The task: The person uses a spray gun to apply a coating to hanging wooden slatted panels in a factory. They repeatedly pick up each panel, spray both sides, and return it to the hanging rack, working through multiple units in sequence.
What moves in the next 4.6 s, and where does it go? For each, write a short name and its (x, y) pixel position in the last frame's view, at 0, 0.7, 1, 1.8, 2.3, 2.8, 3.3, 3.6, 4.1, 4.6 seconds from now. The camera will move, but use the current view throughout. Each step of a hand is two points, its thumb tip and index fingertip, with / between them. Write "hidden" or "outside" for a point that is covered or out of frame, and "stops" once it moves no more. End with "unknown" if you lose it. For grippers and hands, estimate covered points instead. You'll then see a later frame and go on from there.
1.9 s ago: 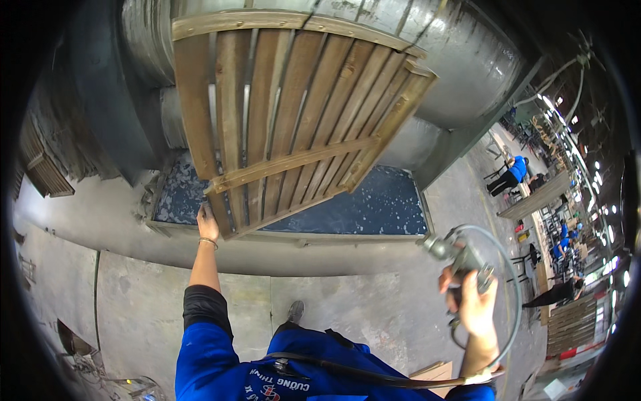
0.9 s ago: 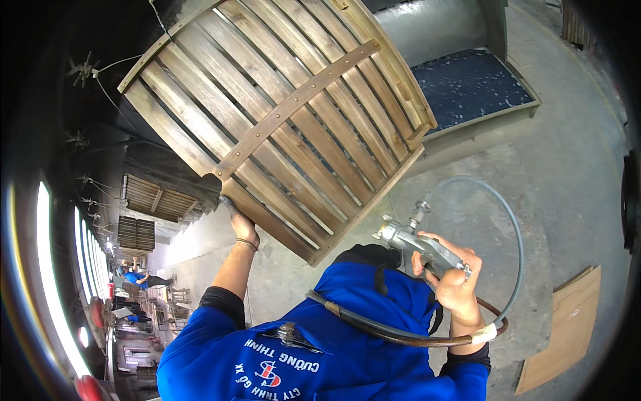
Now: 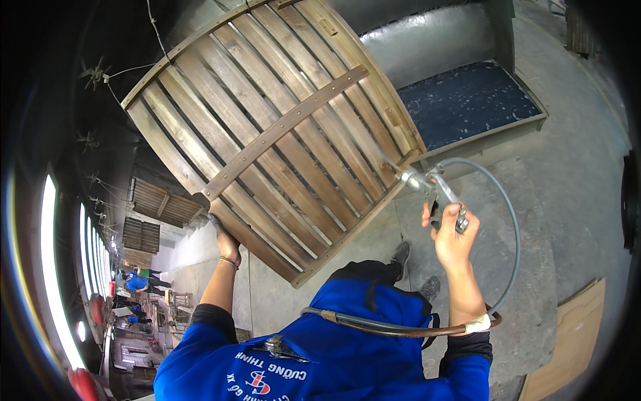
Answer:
metal spray gun: (437, 190) (465, 187) (450, 171) (272, 55) (365, 143) (390, 180) (378, 192) (353, 202) (328, 224) (328, 239)
wooden slatted panel: (272, 135) (272, 125) (272, 119) (274, 108) (279, 113) (290, 100) (275, 94) (273, 98) (268, 106) (270, 112)
left hand: (212, 218)/(227, 214) (222, 216)/(236, 213) (228, 215)/(239, 212) (251, 217)/(264, 224) (257, 217)/(270, 220) (251, 194)/(259, 195) (244, 192)/(255, 190) (243, 191)/(257, 190) (241, 191)/(257, 189) (239, 194)/(254, 192)
right hand: (450, 202)/(432, 185) (477, 191)/(456, 208) (457, 168)/(441, 190) (257, 70)/(279, 36) (347, 144)/(380, 141) (379, 183)/(400, 176) (367, 194)/(387, 188) (341, 214)/(361, 194) (321, 236)/(333, 217) (322, 240)/(330, 233)

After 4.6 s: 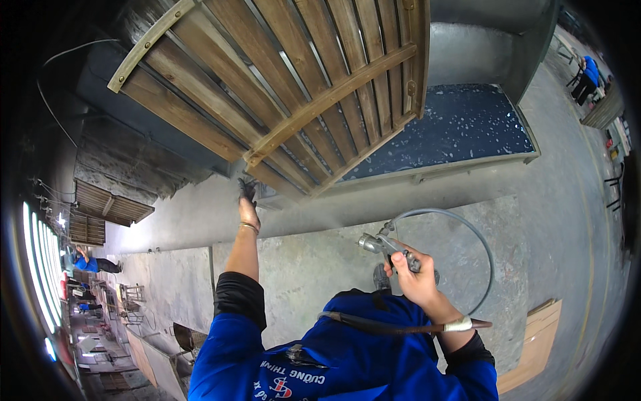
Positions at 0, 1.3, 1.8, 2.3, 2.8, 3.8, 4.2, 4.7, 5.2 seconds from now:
metal spray gun: (391, 250) (451, 196) (485, 190) (562, 135) (569, 140) (542, 232) hidden (569, 43) (584, 66)
wooden slatted panel: (290, 85) (297, 83) (309, 72) (310, 72) (306, 76) (288, 85) (276, 92) (260, 104) (253, 111)
left hand: (238, 181)/(253, 179) (232, 175)/(245, 177) (241, 174)/(251, 173) (255, 184)/(262, 176) (264, 191)/(271, 185) (281, 200)/(287, 192) (283, 213)/(287, 204) (293, 216)/(297, 211) (282, 226)/(291, 223)
right hand: (391, 252)/(387, 242) (456, 193)/(443, 207) (489, 188)/(474, 202) (592, 165)/(553, 147) (608, 196)/(559, 127) unknown

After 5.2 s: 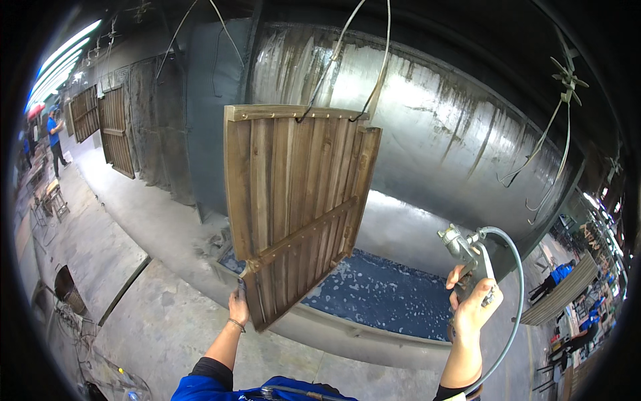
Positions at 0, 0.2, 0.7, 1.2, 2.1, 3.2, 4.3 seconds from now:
metal spray gun: (468, 256) (462, 267) (462, 228) (480, 300) (434, 397) outside outside
wooden slatted panel: (295, 206) (296, 209) (315, 224) (322, 215) (311, 205) (330, 249) (330, 249)
left hand: (239, 284)/(243, 287) (239, 290)/(243, 295) (272, 314)/(275, 314) (301, 305)/(301, 299) (335, 285)/(330, 280) (320, 353)/(319, 357) (437, 373)/(432, 377)
right hand: (492, 281)/(470, 249) (507, 300)/(459, 255) (475, 232)/(453, 240) (523, 331)/(479, 287) (448, 398)/outside outside outside

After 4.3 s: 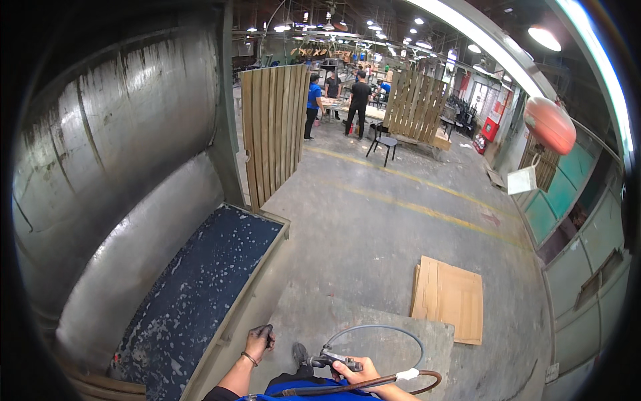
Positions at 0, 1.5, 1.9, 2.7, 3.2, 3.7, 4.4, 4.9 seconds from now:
metal spray gun: (335, 362) (376, 259) (383, 249) (398, 246) (401, 259) (404, 255) stops
left hand: (269, 327)/(271, 334) (319, 268)/(323, 269) (322, 272)/(323, 268) (332, 275)/(337, 271) (335, 284)/(340, 280) (337, 283)/(343, 279) (338, 276)/(344, 275) (340, 277)/(345, 273)
right hand: (331, 364)/(327, 364) (374, 258)/(376, 267) (383, 248)/(382, 256) (399, 246)/(398, 253) (402, 259)/(399, 265) (406, 253)/(402, 263) stops

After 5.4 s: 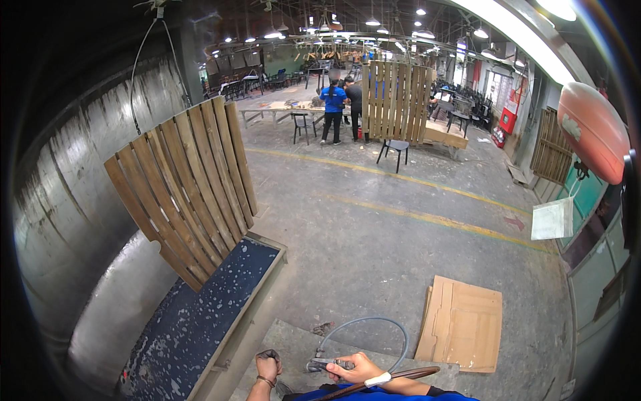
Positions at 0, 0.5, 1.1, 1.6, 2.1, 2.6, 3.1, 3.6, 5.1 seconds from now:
metal spray gun: (330, 366) (326, 361) (299, 371) (251, 375) (216, 378) hidden hidden hidden hidden
left hand: (273, 361)/(277, 360) (273, 360)/(276, 358) (255, 379)/(258, 376) (227, 392)/(229, 389) (199, 392)/(200, 389) outside outside outside outside
right hand: (327, 366)/(330, 372) (329, 360)/(329, 368) (302, 365)/(312, 373) (254, 368)/(268, 374) (221, 368)/(233, 373) (192, 379)/(206, 384) (190, 377)/(204, 380) (188, 373)/(205, 375) (193, 380)/(206, 381)

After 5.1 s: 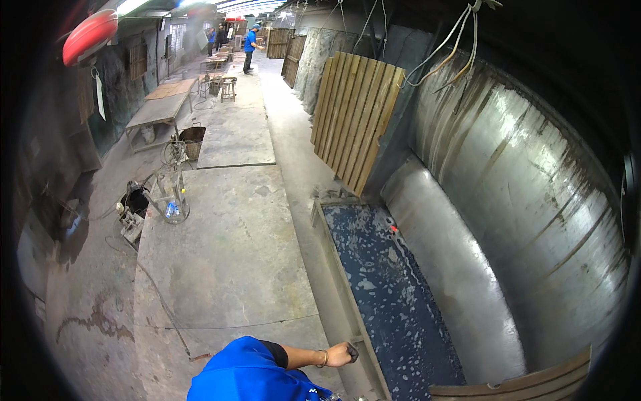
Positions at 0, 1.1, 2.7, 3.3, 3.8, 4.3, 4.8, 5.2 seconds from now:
wooden slatted panel: (526, 384) (526, 384) (526, 384) (517, 390) (514, 400) outside hidden outside
left hand: (347, 359)/(347, 359) (347, 358)/(346, 359) (370, 344)/(371, 344) (451, 337)/(455, 324) (426, 365)/(432, 356) (399, 396)/(413, 380) outside outside/(389, 400)

